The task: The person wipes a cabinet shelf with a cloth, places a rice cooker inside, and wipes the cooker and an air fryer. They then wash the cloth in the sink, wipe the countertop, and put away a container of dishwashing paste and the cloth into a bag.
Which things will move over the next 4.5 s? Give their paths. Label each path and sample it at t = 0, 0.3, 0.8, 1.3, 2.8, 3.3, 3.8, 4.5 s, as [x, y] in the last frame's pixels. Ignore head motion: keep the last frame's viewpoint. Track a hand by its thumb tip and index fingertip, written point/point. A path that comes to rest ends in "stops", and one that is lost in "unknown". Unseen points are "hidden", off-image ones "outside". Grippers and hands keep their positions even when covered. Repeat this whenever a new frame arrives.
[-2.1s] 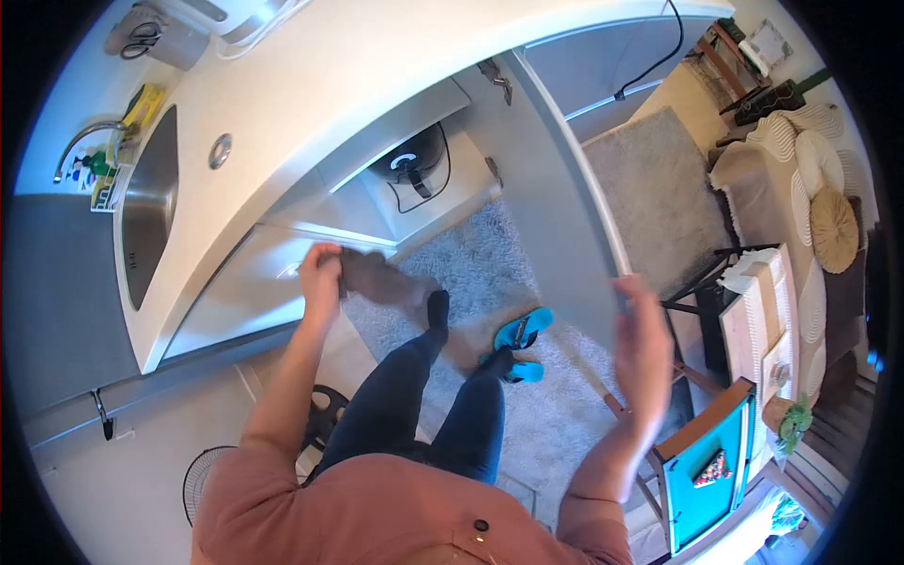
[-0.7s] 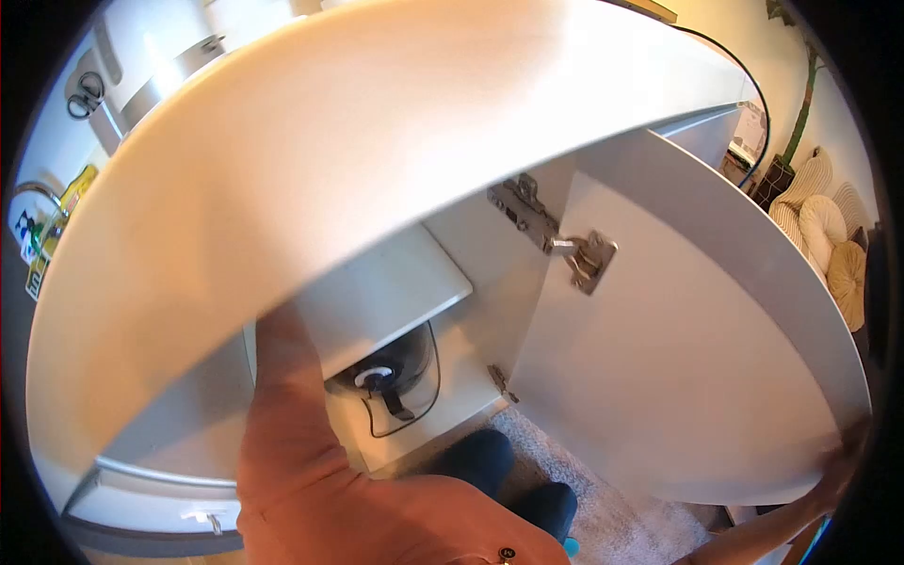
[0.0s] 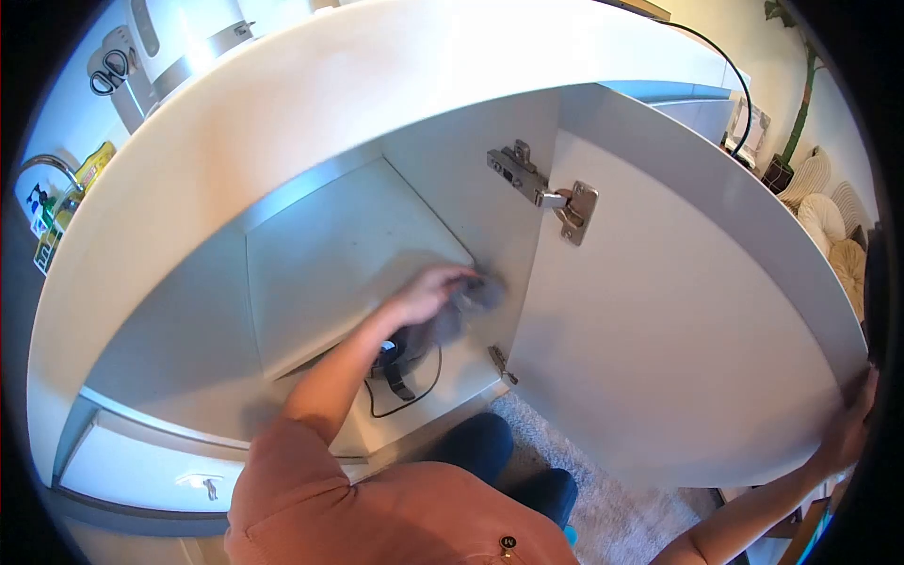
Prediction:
dark gray cloth: [459, 304] [290, 249] [383, 198] [465, 305] [425, 206] [460, 318] [330, 328] [214, 280]
left hand: [448, 286]/[471, 274] [285, 229]/[279, 220] [387, 173]/[383, 159] [430, 308]/[450, 287] [392, 156]/[385, 139] [397, 262]/[408, 245] [319, 312]/[324, 303] [225, 249]/[207, 236]

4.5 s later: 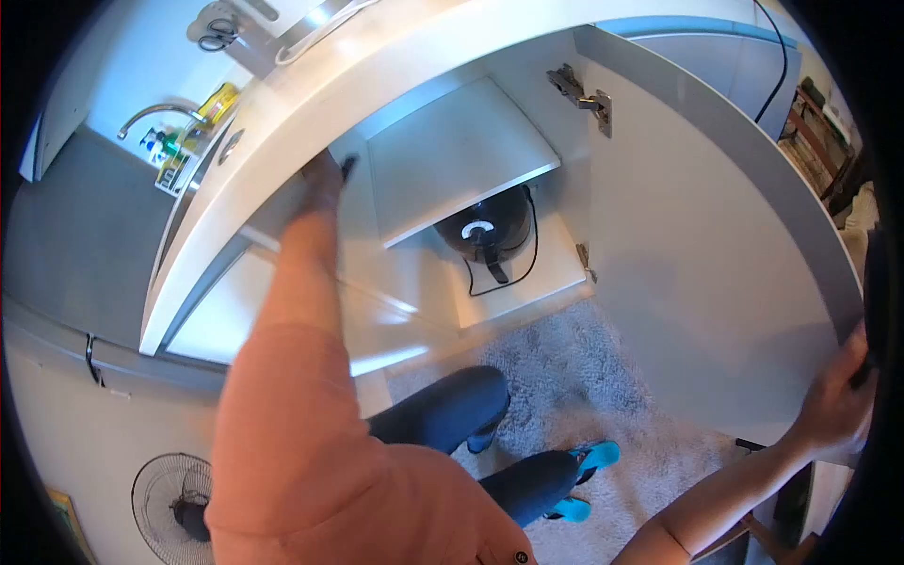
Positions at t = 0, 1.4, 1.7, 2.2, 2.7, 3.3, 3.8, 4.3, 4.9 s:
dark gray cloth: [343, 169] [345, 121] [381, 135] [483, 63] [509, 48] [512, 125] [520, 213] [308, 332] [199, 239]
left hand: [353, 146]/[336, 139] [336, 111]/[328, 107] [362, 123]/[363, 121] [462, 60]/[469, 56] [501, 43]/[493, 29] [491, 124]/[498, 121] [484, 200]/[498, 184] [133, 296]/[165, 275] [122, 159]/[126, 132]

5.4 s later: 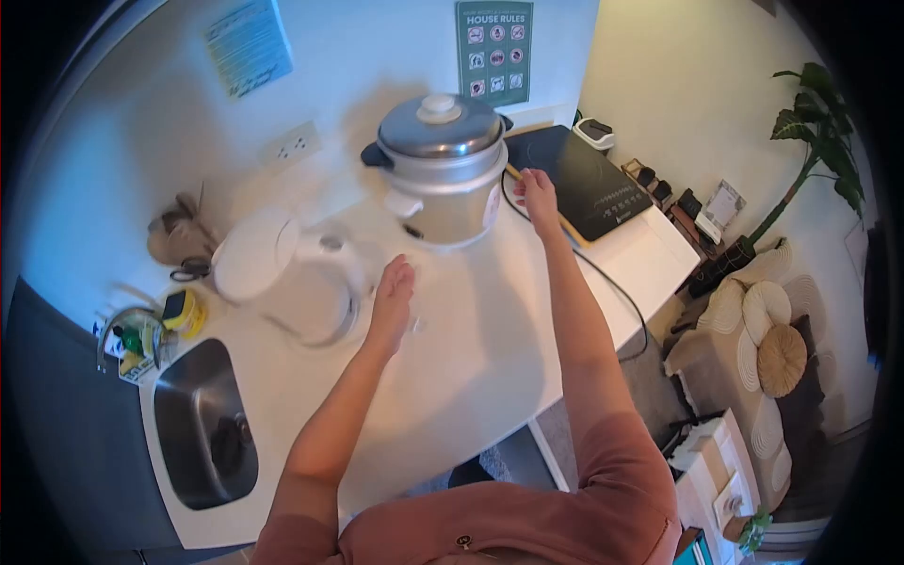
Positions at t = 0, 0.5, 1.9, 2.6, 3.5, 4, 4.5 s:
beige rice cooker with metal lid: [441, 169] [449, 174] [458, 539] [407, 414] [381, 360] [380, 368] [381, 355]
left hand: [412, 276]/[405, 258] [381, 186]/[398, 184] [412, 564]/[405, 542] [366, 431]/[355, 411] [302, 348]/[302, 337] [333, 394]/[321, 379] [329, 376]/[326, 364]
right hand: [524, 169]/[521, 173] [528, 119]/[490, 137] [537, 540]/[508, 523] [467, 408]/[439, 382] [418, 350]/[418, 350] [414, 319]/[406, 321] [409, 311]/[408, 297]

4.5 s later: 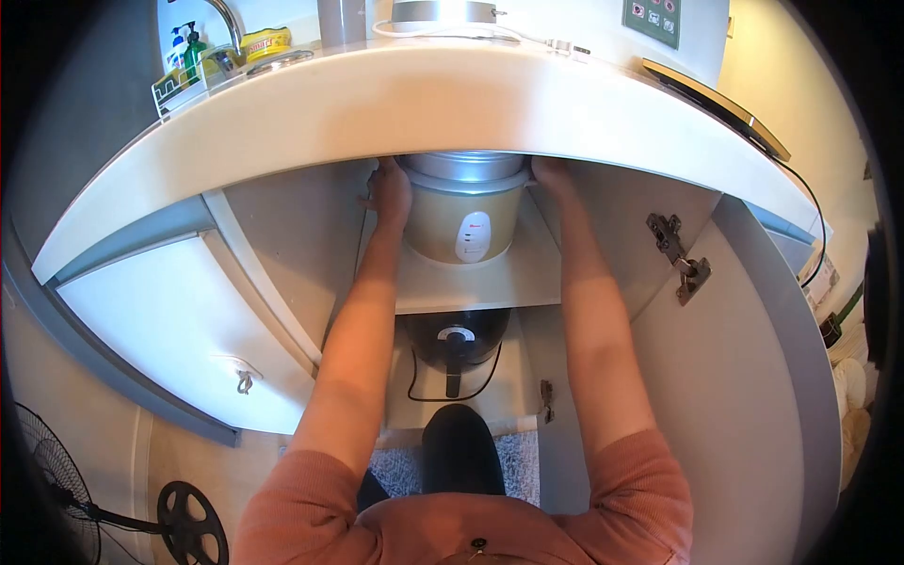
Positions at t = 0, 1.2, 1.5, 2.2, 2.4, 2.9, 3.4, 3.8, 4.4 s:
cream cloth: hidden hidden hidden [221, 310] [213, 353] [535, 330] [525, 194] [518, 203] [514, 206]
white cabinet door with a hook: [191, 339] [191, 339] [189, 348] [128, 477] [140, 445] [182, 331] stops
left hand: [384, 150]/[385, 159] [287, 316]/[227, 285] [260, 376]/[180, 420] unknown
right hand: [534, 140]/[535, 135] [331, 341]/[323, 330] [297, 419]/[293, 383] [223, 298]/[240, 293] [227, 360]/[225, 353] [587, 310]/[553, 283] [502, 194]/[515, 185] [533, 192]/[515, 190] [539, 164]/[531, 162]

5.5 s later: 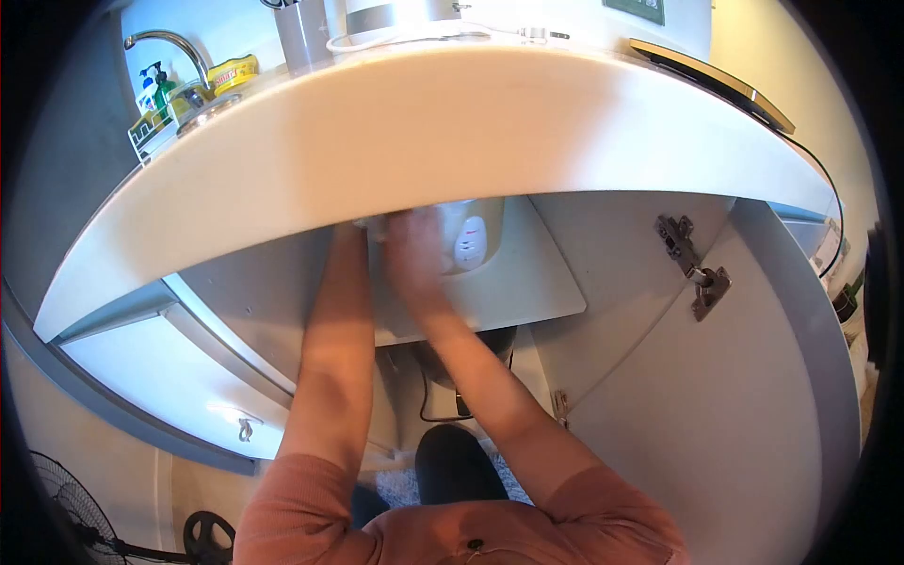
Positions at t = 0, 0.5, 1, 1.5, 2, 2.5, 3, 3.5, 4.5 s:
beige rice cooker with metal lid: [452, 236] [463, 230] [453, 232] [454, 223] [451, 222] [463, 198] [461, 236] stops
cream cloth: [431, 226] [425, 241] [491, 275] [527, 263] [481, 357] [446, 325] [454, 352] [387, 419] hidden
left hand: [350, 158]/[362, 159] [370, 181]/[380, 182] [361, 174]/[368, 174] [371, 175]/[377, 175] [369, 164]/[375, 166] [385, 172]/[392, 182] [427, 358]/[426, 328] [274, 506]/[275, 492] [441, 427]/[440, 418]
right hand: [390, 235]/[394, 217] [436, 273]/[429, 240] [495, 296]/[496, 276] [527, 260]/[534, 263] [503, 361]/[485, 358] [407, 340]/[402, 329] [395, 375]/[396, 370] [391, 397]/[369, 392] [473, 482]/[465, 472]

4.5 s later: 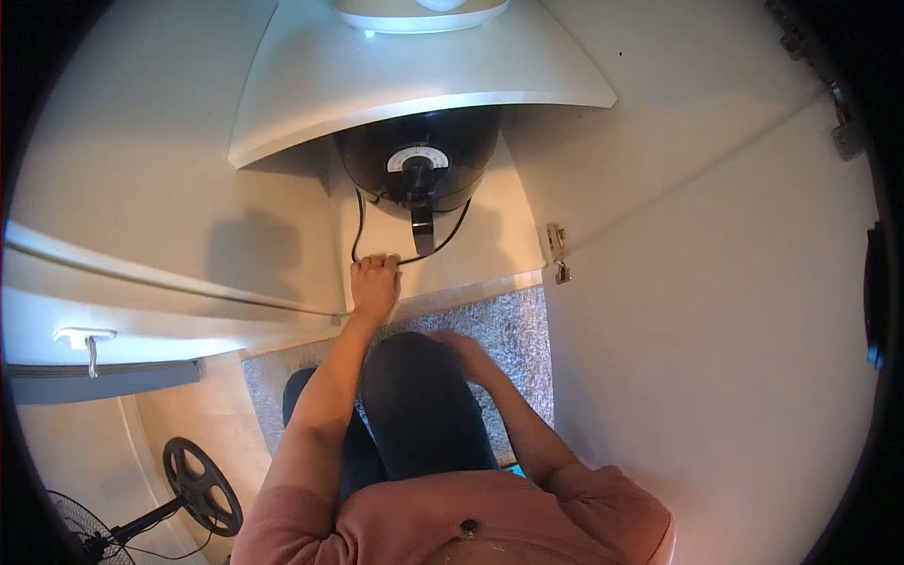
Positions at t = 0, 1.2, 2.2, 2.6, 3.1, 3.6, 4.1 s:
cream cloth: hidden [518, 256] [460, 248] [340, 198] [338, 199] [497, 187] [483, 150]
black air fryer with cord: [418, 160] [454, 143] [408, 164] [397, 164] [407, 164] stops
left hand: [396, 273]/[394, 261] [429, 211]/[429, 206] [440, 213]/[432, 205] [435, 218]/[432, 204] [430, 217]/[428, 209] [422, 234]/[398, 208] [453, 257]/[436, 235]
right hand: [446, 350]/[433, 336] [503, 273]/[513, 254] [460, 277]/[457, 263] [349, 214]/[339, 196] [343, 225]/[340, 208] [493, 217]/[499, 188] [461, 150]/[502, 114]

